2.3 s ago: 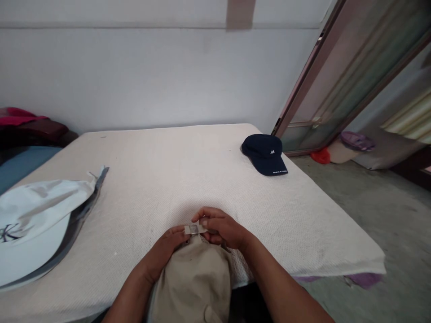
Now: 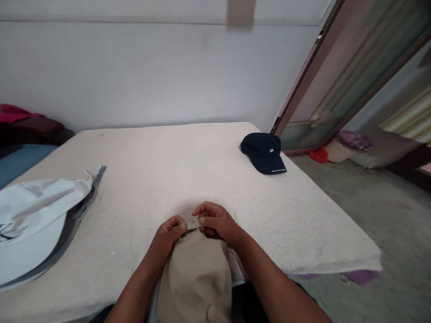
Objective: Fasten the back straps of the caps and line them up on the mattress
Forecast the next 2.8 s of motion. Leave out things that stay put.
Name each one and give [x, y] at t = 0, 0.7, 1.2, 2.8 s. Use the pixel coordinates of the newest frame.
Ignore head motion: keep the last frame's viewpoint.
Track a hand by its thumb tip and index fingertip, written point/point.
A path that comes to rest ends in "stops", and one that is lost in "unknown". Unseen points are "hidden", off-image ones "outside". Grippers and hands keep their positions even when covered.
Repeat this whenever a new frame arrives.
beige baseball cap: [196, 278] [196, 278] [191, 271] [181, 196]
left hand: [188, 223]/[183, 231] [192, 224]/[202, 231] [176, 219]/[185, 220] [143, 199]/[154, 192]
right hand: [199, 221]/[196, 215] [198, 223]/[195, 217] [198, 219]/[195, 220] [217, 198]/[209, 191]

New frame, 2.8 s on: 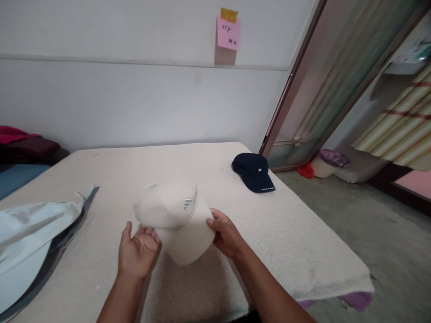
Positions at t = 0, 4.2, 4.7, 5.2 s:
beige baseball cap: [175, 218] [219, 174] stops
white CK baseball cap: [24, 238] [24, 238] outside [58, 217]
left hand: [136, 222]/[148, 214] [22, 289]/[29, 273] [2, 276]/[3, 274] [73, 256]/[88, 248]
right hand: [210, 220]/[202, 213] [221, 206]/[220, 204] [221, 205]/[220, 203] [205, 211]/[206, 212]

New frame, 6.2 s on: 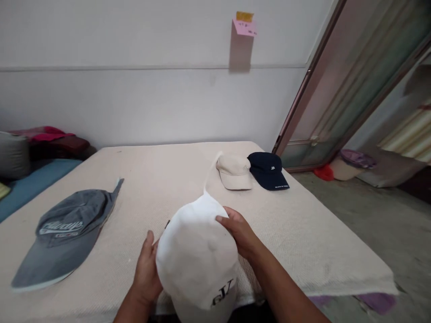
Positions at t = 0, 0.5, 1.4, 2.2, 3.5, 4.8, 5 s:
white CK baseball cap: [198, 258] [176, 286] [175, 305] [174, 310] [176, 318] [177, 322] outside
left hand: [165, 232]/[177, 236] [150, 250]/[153, 254] [164, 257]/[178, 248] [162, 258]/[170, 262] [166, 264]/[170, 263] [170, 263]/[172, 263] [173, 267]/[175, 273]
right hand: [218, 216]/[212, 209] [222, 260]/[205, 252] [191, 230]/[198, 237] [189, 247]/[193, 248] [188, 261]/[185, 262] [186, 267]/[186, 272] [184, 267]/[183, 271]

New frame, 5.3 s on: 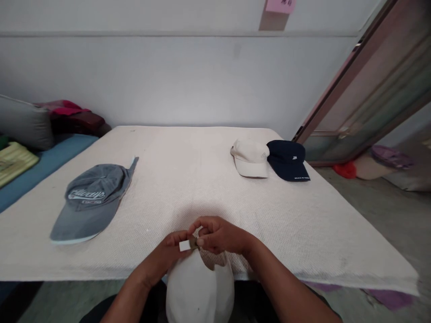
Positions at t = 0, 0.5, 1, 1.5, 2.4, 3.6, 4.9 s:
left hand: [197, 250]/[200, 237] [198, 249]/[203, 232] [191, 239]/[193, 239] [191, 233]/[194, 240] [192, 239]/[197, 240] [192, 236]/[196, 241] [196, 246]/[191, 236]
right hand: [201, 245]/[190, 237] [198, 244]/[191, 239] [204, 233]/[198, 230] [208, 237]/[198, 232] [200, 233]/[194, 229] [196, 236]/[191, 230] [195, 241]/[199, 243]

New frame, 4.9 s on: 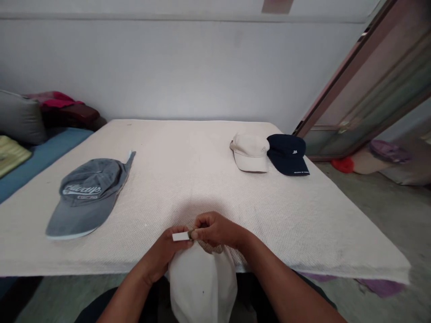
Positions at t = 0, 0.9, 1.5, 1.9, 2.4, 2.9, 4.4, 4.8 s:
white CK baseball cap: [202, 283] [202, 280] [196, 264] [205, 256] [193, 218] [179, 189] [216, 154] [214, 154]
left hand: [194, 241]/[189, 231] [191, 231]/[193, 235] [170, 213]/[175, 217] [182, 217]/[194, 216] [164, 201]/[171, 190] [149, 187]/[152, 175] [166, 198]/[169, 193] [164, 198]/[166, 193]
right hand: [193, 236]/[197, 237] [193, 231]/[201, 237] [200, 224]/[201, 229] [222, 195]/[219, 202] [226, 187]/[216, 193] [219, 203]/[210, 195] [224, 174]/[227, 173] [225, 175]/[228, 170]

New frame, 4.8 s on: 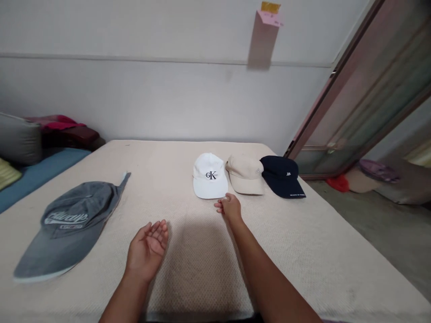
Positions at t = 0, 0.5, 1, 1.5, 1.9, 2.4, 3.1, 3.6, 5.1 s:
gray baseball cap with lettering: [70, 224] [70, 224] [70, 224] [70, 224] [74, 216] [123, 205] [167, 266] [171, 291] [179, 315]
left hand: [155, 227]/[158, 221] [122, 247]/[117, 242] [54, 282]/[47, 281] [49, 279]/[43, 279] [61, 250]/[57, 255] [115, 241]/[113, 244] [123, 252]/[133, 249] [127, 287]/[130, 262] [160, 257]/[163, 255]
right hand: [221, 199]/[224, 193] [197, 217]/[198, 213] [185, 238]/[182, 236] [183, 242]/[179, 242] [181, 242]/[179, 245] [177, 236]/[175, 240] [186, 240]/[179, 226] [205, 230]/[193, 228] [189, 234]/[184, 235]

